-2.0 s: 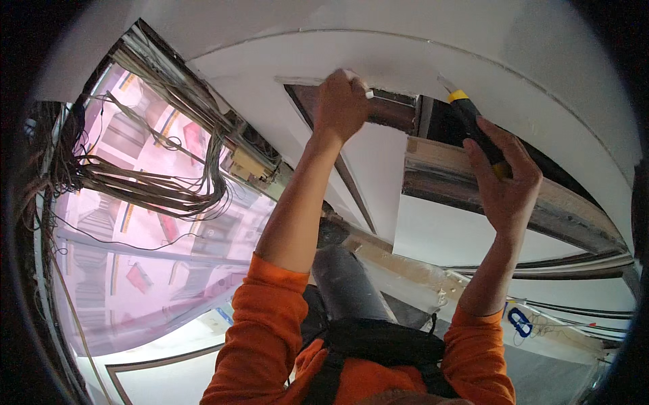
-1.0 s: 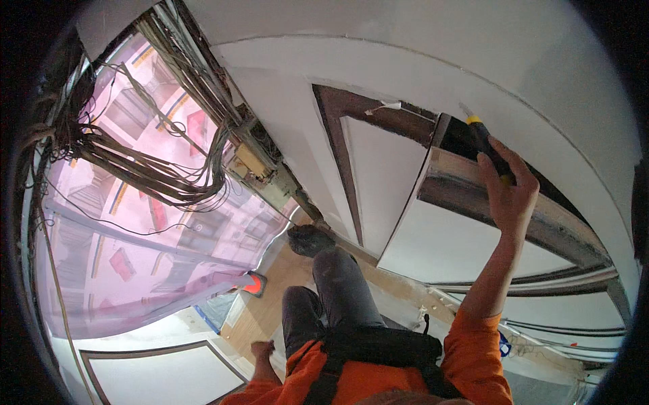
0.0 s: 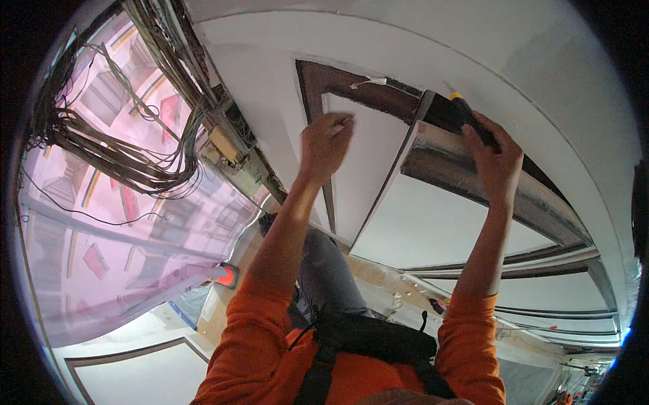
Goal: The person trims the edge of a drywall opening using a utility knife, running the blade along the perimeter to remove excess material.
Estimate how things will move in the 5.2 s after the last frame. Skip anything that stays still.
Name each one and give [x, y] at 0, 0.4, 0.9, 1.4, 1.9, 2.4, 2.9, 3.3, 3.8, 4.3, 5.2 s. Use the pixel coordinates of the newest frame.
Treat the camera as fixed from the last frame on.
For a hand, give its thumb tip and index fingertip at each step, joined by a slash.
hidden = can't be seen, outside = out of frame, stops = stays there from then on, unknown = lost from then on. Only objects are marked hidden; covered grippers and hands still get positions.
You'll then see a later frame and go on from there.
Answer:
thin white strip of tape: [374, 82] [386, 78] [381, 79] [384, 81] [375, 82] [366, 83] [382, 85] [386, 80] [388, 82] [389, 84] [390, 88]
left hand: [351, 127]/[348, 116] [394, 84]/[385, 79] [390, 82]/[382, 77] [394, 83]/[386, 79] [392, 81]/[380, 82] [400, 88]/[388, 87] [389, 94]/[381, 90] [393, 84]/[387, 79] [394, 81]/[380, 82] [403, 91]/[392, 92] [392, 100]/[387, 88]
right hand: [467, 129]/[475, 115] [468, 135]/[476, 121] [465, 137]/[473, 120] [464, 136]/[473, 121] [465, 138]/[473, 122] [463, 136]/[472, 120] [465, 138]/[474, 122] stops

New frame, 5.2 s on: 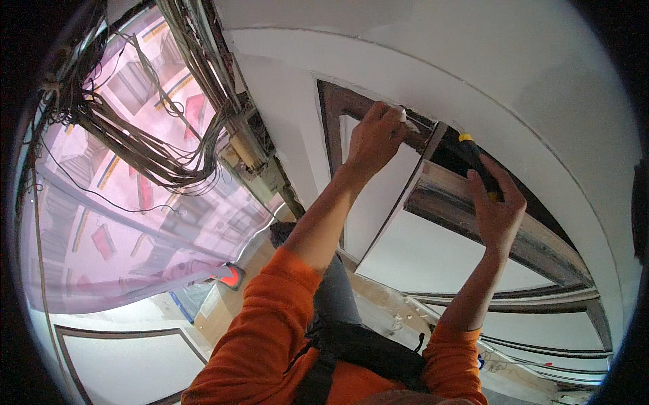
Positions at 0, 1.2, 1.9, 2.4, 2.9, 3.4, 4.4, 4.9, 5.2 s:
black and yellow utility knife: [476, 162] [503, 148] [398, 120] [423, 83] [425, 77] [429, 75] [411, 85] stops
left hand: [402, 128]/[399, 114] [401, 124]/[396, 120] [392, 125]/[398, 124] [393, 112]/[404, 115] [390, 110]/[399, 111] [385, 110]/[392, 111] [344, 87]/[344, 91] stops
right hand: [472, 175]/[483, 157] [487, 162]/[500, 141] [410, 125]/[399, 105] [408, 101]/[417, 90] [406, 102]/[421, 92] [405, 99]/[419, 91] [397, 91]/[408, 84] stops

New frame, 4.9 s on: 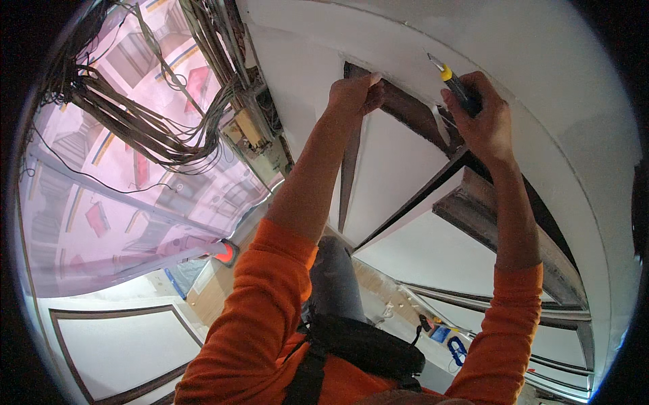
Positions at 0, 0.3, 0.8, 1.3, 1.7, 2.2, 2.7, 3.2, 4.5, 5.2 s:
black and yellow utility knife: [457, 88] [453, 88] [451, 88] [451, 90] [447, 88] [447, 89] [445, 88] [443, 87] [440, 88] [450, 84]
left hand: [376, 74]/[376, 80] [375, 75]/[375, 79] [384, 75]/[382, 83] [392, 80]/[390, 86] [383, 76]/[383, 81] [396, 81]/[393, 83] [400, 87]/[394, 92] [395, 84]/[395, 88] [409, 93]/[407, 98] [406, 90]/[407, 95]

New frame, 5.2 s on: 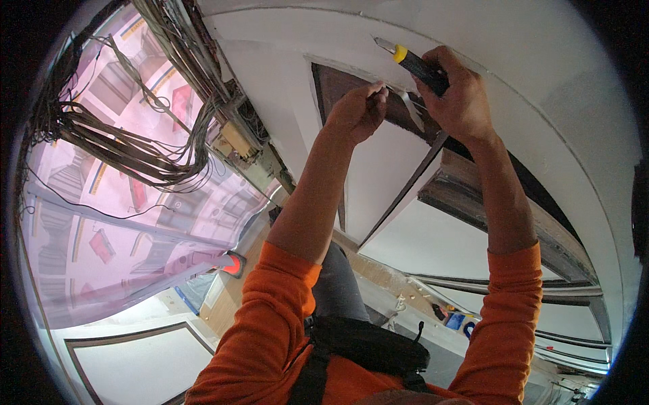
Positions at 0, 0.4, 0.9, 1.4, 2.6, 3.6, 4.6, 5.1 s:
black and yellow utility knife: [418, 68] [418, 67] [416, 67] [415, 68] [422, 74] [419, 76] [412, 74] [379, 61]
thin white strip of tape: [412, 109] [412, 109] [412, 109] [401, 101] [409, 109] stops
left hand: [377, 81]/[379, 86] [377, 81]/[379, 88] [398, 89]/[398, 99] [390, 85]/[395, 95] [326, 63]/[329, 65] [307, 60]/[305, 56] [304, 51]/[304, 58] [306, 53]/[310, 58]
right hand: [421, 80]/[426, 59] [421, 79]/[426, 60] [420, 80]/[424, 59] [420, 81]/[424, 60] [425, 87]/[427, 67] [419, 88]/[421, 66] [419, 89]/[419, 67] [381, 74]/[395, 62]

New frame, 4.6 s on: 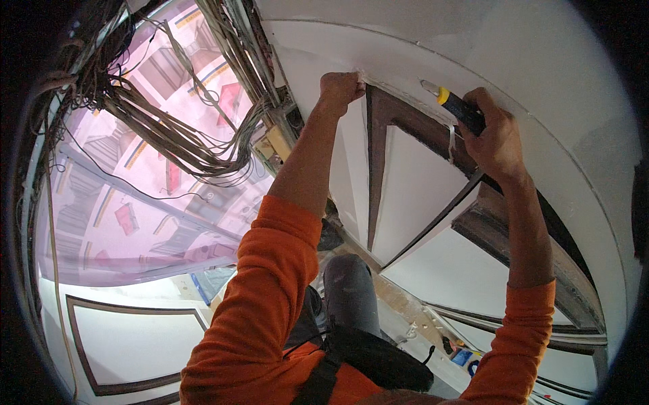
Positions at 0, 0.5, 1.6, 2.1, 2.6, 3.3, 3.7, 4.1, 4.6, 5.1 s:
black and yellow utility knife: [459, 108] [430, 91] [382, 68] [381, 68] [381, 68] [381, 69] [375, 67] [370, 66] [370, 67] [390, 71]
left hand: [357, 70]/[357, 77] [359, 73]/[363, 77] [363, 75]/[366, 80] [362, 74]/[365, 79] [360, 74]/[365, 80] [364, 75]/[364, 80] [373, 90]/[366, 84] [376, 88]/[370, 81] [376, 87]/[366, 83] [369, 82]/[367, 82]
right hand: [464, 124]/[466, 102] [430, 105]/[445, 94] [387, 67]/[378, 58] [382, 65]/[379, 59] [382, 65]/[380, 58] [386, 63]/[383, 58] [382, 64]/[380, 56] [382, 66]/[381, 58] [386, 63]/[382, 57] [410, 77]/[391, 70]

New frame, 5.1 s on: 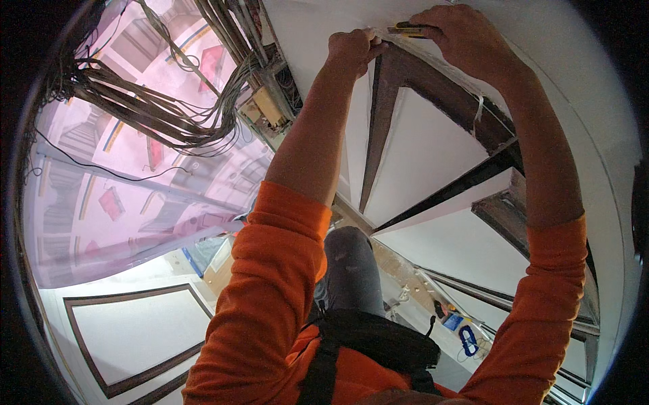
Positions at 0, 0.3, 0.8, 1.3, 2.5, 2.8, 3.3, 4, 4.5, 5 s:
black and yellow utility knife: [416, 30] [434, 40] [458, 54] [437, 47] [414, 19] [421, 20] [421, 20] [429, 17] [433, 13] [444, 8]
left hand: [382, 41]/[378, 41] [383, 52]/[377, 49] [394, 51]/[382, 46] [383, 49]/[384, 47] [382, 49]/[376, 46] [371, 42]/[363, 42] [376, 47]/[369, 44] [374, 30]/[366, 37] [379, 35]/[373, 44] [391, 35]/[381, 36]
right hand: [438, 40]/[417, 29] [450, 42]/[433, 31] [464, 51]/[458, 42] [469, 58]/[458, 46] [447, 41]/[440, 22] [442, 35]/[437, 17] [439, 36]/[436, 18] [441, 32]/[438, 15] [445, 29]/[442, 9] [454, 24]/[450, 7]

